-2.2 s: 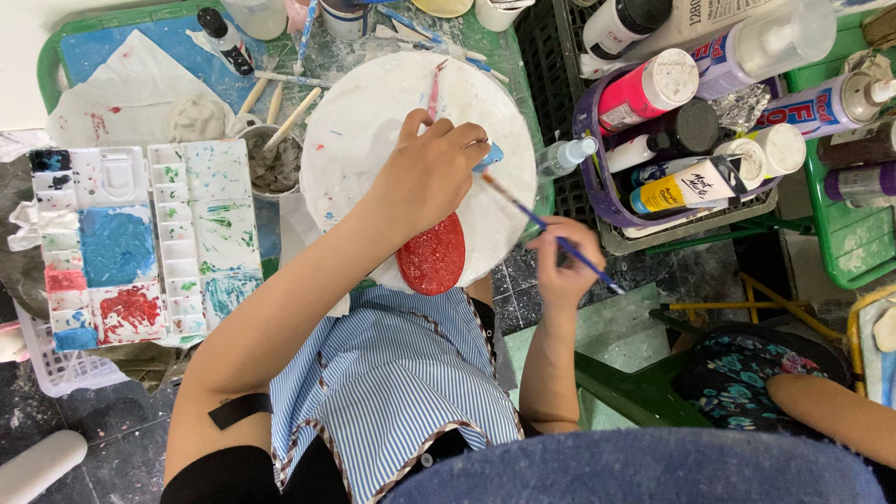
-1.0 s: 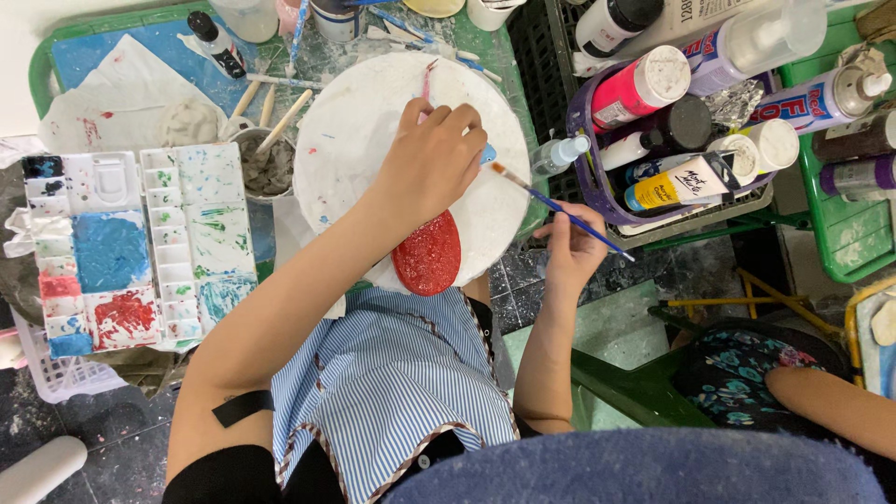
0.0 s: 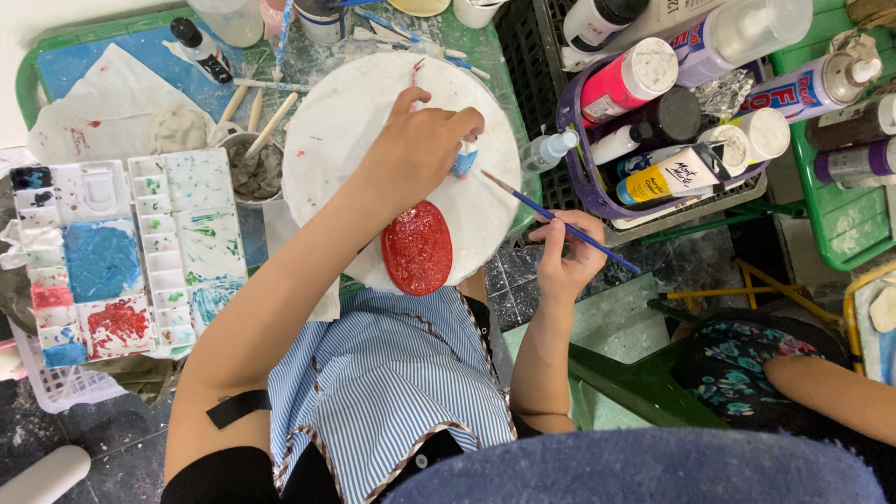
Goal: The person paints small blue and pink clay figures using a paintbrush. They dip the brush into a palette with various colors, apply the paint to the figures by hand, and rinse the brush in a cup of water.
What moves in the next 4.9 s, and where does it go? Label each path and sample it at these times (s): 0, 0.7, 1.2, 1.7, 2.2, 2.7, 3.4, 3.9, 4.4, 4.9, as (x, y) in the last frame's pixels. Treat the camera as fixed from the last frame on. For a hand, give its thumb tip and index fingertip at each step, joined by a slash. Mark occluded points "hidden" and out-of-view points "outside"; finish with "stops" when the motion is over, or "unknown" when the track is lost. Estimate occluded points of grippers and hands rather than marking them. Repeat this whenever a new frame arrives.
blue-handled paintbrush: (560, 223) (553, 217) (541, 226) (547, 226) (513, 252) (537, 241) (560, 193) (555, 196) (552, 203) (583, 175)
left hand: (457, 144)/(470, 132) (465, 149)/(475, 143) (467, 151)/(474, 156) (453, 163)/(453, 155) (441, 168)/(439, 168) (441, 172)/(443, 165) (468, 194)/(464, 167) (461, 193)/(462, 169) (453, 188)/(455, 166) (462, 196)/(460, 168)
right hand: (554, 218)/(562, 215) (545, 216)/(554, 211) (537, 226)/(532, 218) (549, 230)/(557, 220) (510, 257)/(512, 247) (545, 251)/(547, 240) (584, 186)/(570, 190) (582, 194)/(568, 193) (582, 200)/(566, 202) (596, 166)/(586, 169)

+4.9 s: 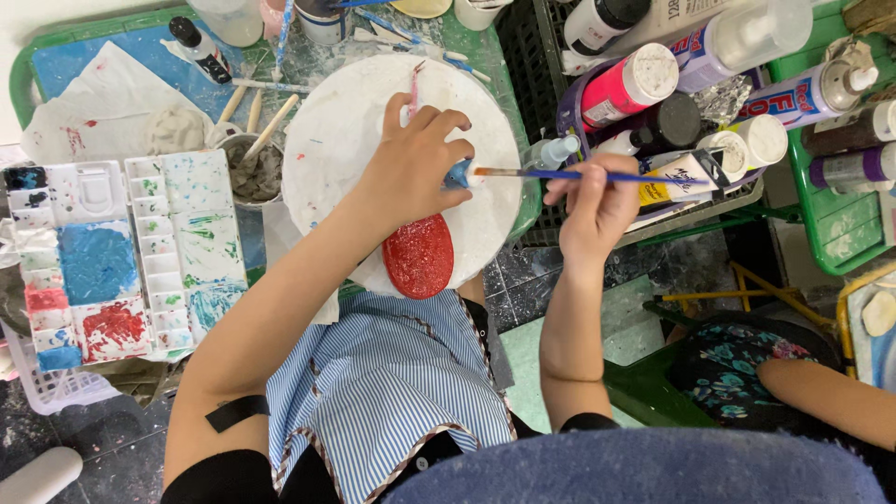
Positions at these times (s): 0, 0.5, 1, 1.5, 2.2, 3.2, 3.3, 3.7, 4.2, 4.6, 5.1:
blue-handled paintbrush: (585, 175) (578, 141) (496, 137) (528, 120) (602, 151) (576, 214) (582, 217) (558, 222) (558, 224) (567, 223) (589, 232)
blue clay figure with white hat: (463, 174) (466, 176) (474, 178) (474, 177) (470, 177) (424, 122) stops
left hand: (463, 196)/(462, 167) (467, 197)/(466, 171) (477, 196)/(475, 160) (474, 197)/(471, 172) (470, 198)/(470, 174) (450, 201)/(450, 152) (426, 195)/(425, 146) (353, 244)/(339, 200) (310, 273)/(294, 242) (326, 272)/(310, 237) (369, 304)/(351, 260)
right hand: (598, 166)/(588, 169) (560, 128)/(555, 136) (473, 142)/(482, 134) (501, 123)/(508, 121) (627, 138)/(608, 144) (608, 215)/(590, 213) (613, 221)/(594, 216) (579, 225)/(567, 218) (577, 228)/(566, 219) (588, 228)/(575, 219) (618, 237)/(599, 229)

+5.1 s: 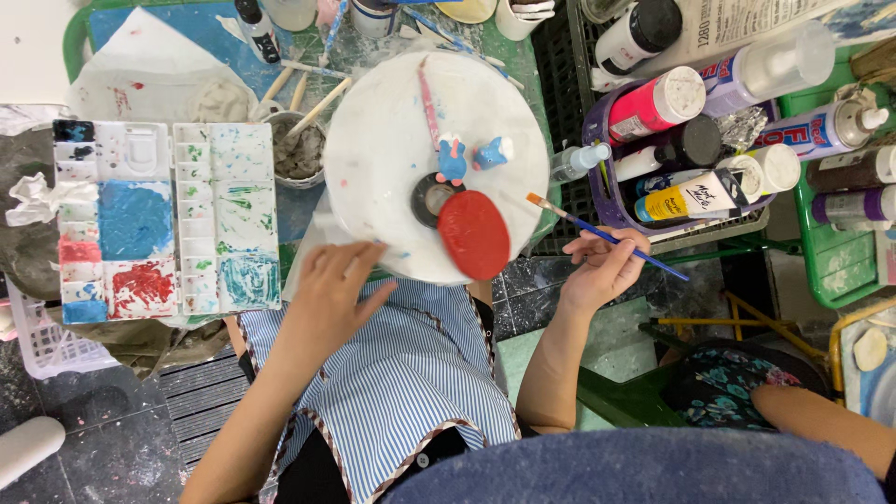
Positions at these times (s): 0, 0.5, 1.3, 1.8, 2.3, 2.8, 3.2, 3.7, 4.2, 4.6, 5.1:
blue-handled paintbrush: (606, 237) (610, 213) (509, 167) (520, 182) (567, 222) (566, 252) (539, 247) (541, 231) (511, 197) (492, 183) (509, 185)
left hand: (391, 289)/(378, 244) (388, 285)/(375, 244) (387, 290)/(376, 253) (381, 287)/(370, 251) (342, 292)/(308, 276) (328, 279)/(332, 270) (313, 268)/(314, 276) (324, 255)/(315, 226) (431, 207)/(436, 135) (440, 195)/(454, 133) (427, 186)/(447, 140)
right hand: (635, 243)/(617, 235) (633, 216)/(620, 210) (491, 160)/(500, 151) (506, 173)/(515, 170) (577, 219)/(581, 217) (574, 249)/(578, 245) (546, 245)/(550, 242) (539, 255)/(539, 233) (493, 217)/(501, 198) (472, 203)/(477, 191) (488, 205)/(498, 189)

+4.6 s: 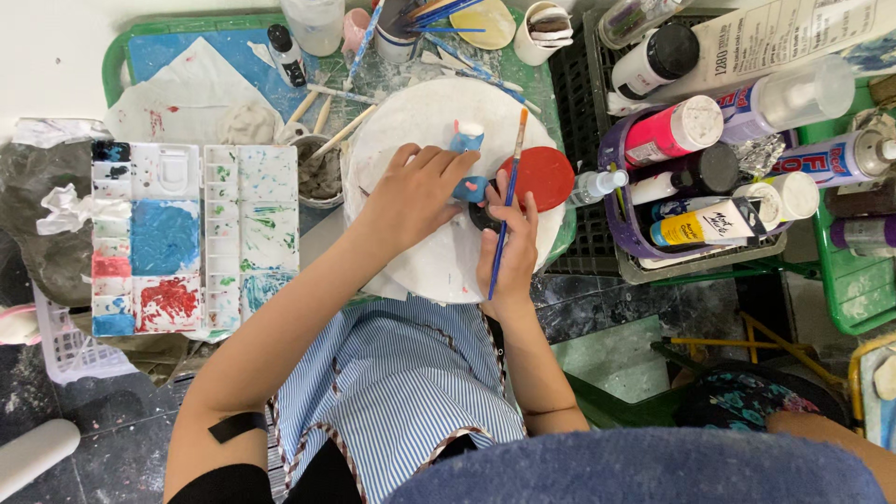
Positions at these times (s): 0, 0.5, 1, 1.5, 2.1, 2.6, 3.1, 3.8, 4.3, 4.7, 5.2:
blue-handled paintbrush: (508, 203) (524, 205) (518, 203) (521, 206) (506, 208) (505, 210) (515, 208) (467, 250) (473, 226) (474, 244) (455, 244)
blue clay figure with white hat: (469, 188) (467, 188) (465, 187) (466, 188) (430, 182) (412, 149) (402, 173) stops
left hand: (456, 212)/(471, 154) (443, 204)/(463, 160) (438, 199)/(461, 156) (443, 203)/(460, 156) (417, 195)/(401, 160) (414, 158)/(405, 126) (348, 230)/(329, 186) (384, 311)/(366, 272) (382, 293)/(364, 259) (378, 291)/(362, 247) (376, 292)/(366, 251)
right hand: (488, 223)/(493, 211) (504, 225)/(514, 208) (488, 223)/(504, 208) (492, 225)/(507, 212) (481, 230)/(492, 219) (481, 228)/(489, 220) (494, 224)/(501, 218) (463, 249)/(454, 245) (462, 222)/(467, 216) (461, 235)/(461, 232) (447, 240)/(446, 235)

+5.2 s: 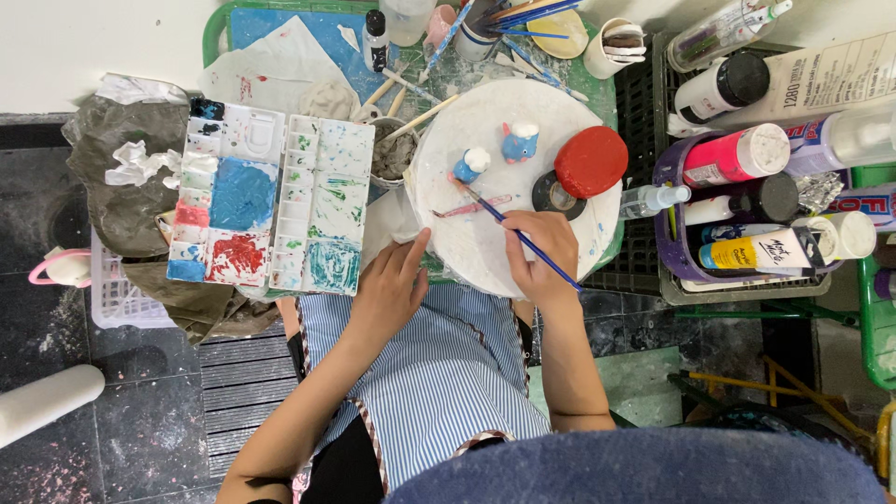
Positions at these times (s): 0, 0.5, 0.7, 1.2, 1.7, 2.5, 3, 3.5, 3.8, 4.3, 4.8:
blue-handled paintbrush: (517, 234) (529, 250) (532, 261) (457, 320) (432, 295) (464, 300) (344, 238) (344, 243) (345, 245) (510, 233) (533, 235)
left hand: (422, 271)/(423, 229) (421, 272)/(423, 229) (418, 276)/(411, 236) (400, 295)/(388, 260) (399, 295)/(385, 258) (398, 297)/(381, 254) (398, 295)/(383, 261) (389, 308)/(383, 264) (390, 308)/(381, 269) (406, 317)/(414, 307) (410, 314)/(416, 303)
right hand: (508, 230)/(511, 224) (521, 244)/(521, 239) (527, 261)/(527, 255) (452, 324)/(444, 316) (425, 303)/(425, 292) (430, 287)/(445, 286) (330, 240)/(331, 229) (329, 248)/(328, 242) (333, 250)/(332, 243) (506, 228)/(515, 225) (521, 226)/(533, 227)

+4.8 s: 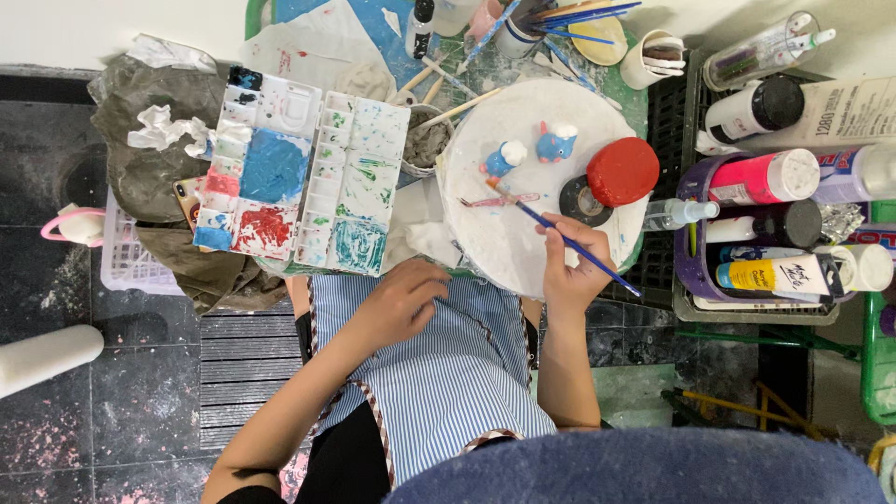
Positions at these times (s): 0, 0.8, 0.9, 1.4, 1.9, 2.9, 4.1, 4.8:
blue-handled paintbrush: (563, 237) (587, 239) (577, 238) (577, 246) (605, 263) (594, 260) (623, 199) (645, 227)
blue clay figure with white hat: (503, 160) (503, 160) (503, 160) (503, 160) (544, 189) stops
left hand: (431, 304)/(440, 294) (435, 230)/(445, 197) (437, 235)/(446, 203) (444, 247)/(452, 221) (511, 214)/(539, 175) (505, 214)/(531, 181) (489, 226)/(497, 196) (488, 228)/(495, 195)
right hand: (552, 227)/(564, 229) (575, 233)/(590, 234) (568, 229)/(582, 232) (569, 235)/(580, 239) (601, 254)/(611, 259) (574, 249)/(587, 249) (608, 190)/(619, 195) (632, 215)/(642, 220)

